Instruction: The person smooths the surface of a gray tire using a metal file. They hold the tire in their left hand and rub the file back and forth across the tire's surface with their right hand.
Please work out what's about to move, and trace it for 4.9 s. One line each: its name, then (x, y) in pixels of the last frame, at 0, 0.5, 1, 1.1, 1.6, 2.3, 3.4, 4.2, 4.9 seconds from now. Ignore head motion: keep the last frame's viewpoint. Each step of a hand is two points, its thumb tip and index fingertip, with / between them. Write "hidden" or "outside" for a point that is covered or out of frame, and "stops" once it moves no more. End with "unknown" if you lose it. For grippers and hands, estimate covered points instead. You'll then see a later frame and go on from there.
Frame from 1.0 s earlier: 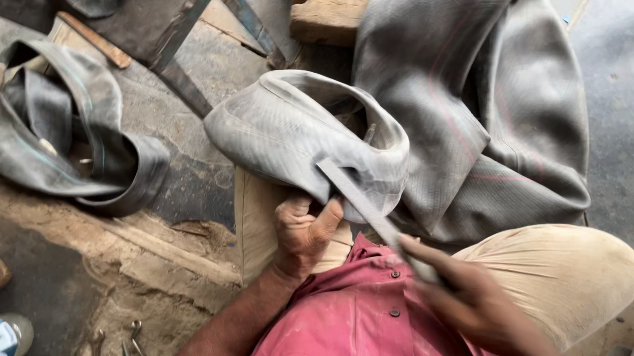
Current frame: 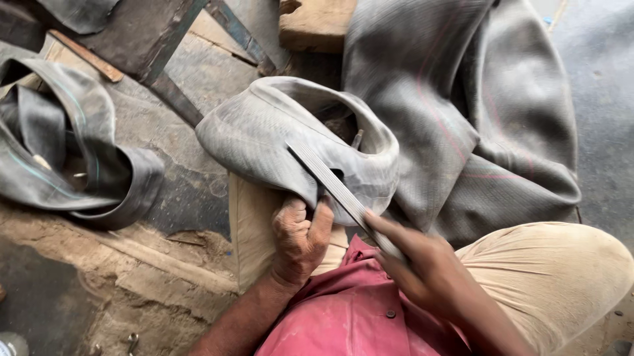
flat metal file: (344, 199) (331, 187) (329, 176) (346, 173) (336, 183) (360, 179) (342, 212) (363, 203) (346, 180)
light gray tire inner tube: (294, 144) (291, 145) (287, 146) (291, 148) (289, 159) (294, 149) (288, 151) (293, 153) (288, 157)
left hand: (329, 199)/(323, 204) (329, 200)/(323, 195) (325, 202)/(325, 209) (327, 201)/(322, 213) (301, 204)/(305, 220) (318, 199)/(316, 225) (316, 209)/(315, 215) (312, 201)/(313, 215) (320, 198)/(320, 193)
right hand: (386, 257)/(374, 214) (375, 249)/(364, 204) (370, 237)/(363, 196) (380, 234)/(376, 194) (361, 232)/(351, 195) (392, 248)/(382, 199) (380, 262)/(364, 218) (387, 257)/(375, 212) (373, 219)/(357, 190)

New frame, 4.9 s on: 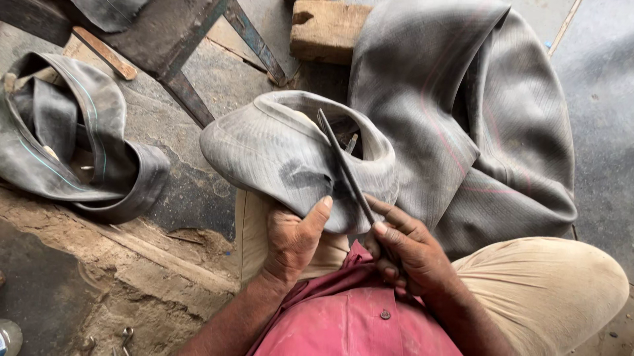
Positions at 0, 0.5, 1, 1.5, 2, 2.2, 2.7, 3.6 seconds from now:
flat metal file: (354, 185) (336, 180) (341, 181) (355, 181) (361, 194) (351, 204) (345, 194) (367, 210)
left hand: (328, 201)/(328, 196) (325, 200)/(328, 199) (322, 199)/(325, 196) (319, 196)/(323, 193) (333, 204)/(334, 200) (333, 204)/(331, 213) (335, 202)/(337, 209) (335, 202)/(330, 220)
right hand: (379, 225)/(364, 196) (370, 246)/(367, 206) (372, 243)/(371, 202) (384, 243)/(382, 205) (397, 259)/(392, 215) (384, 266)/(377, 221) (379, 253)/(372, 208) (404, 267)/(401, 216)

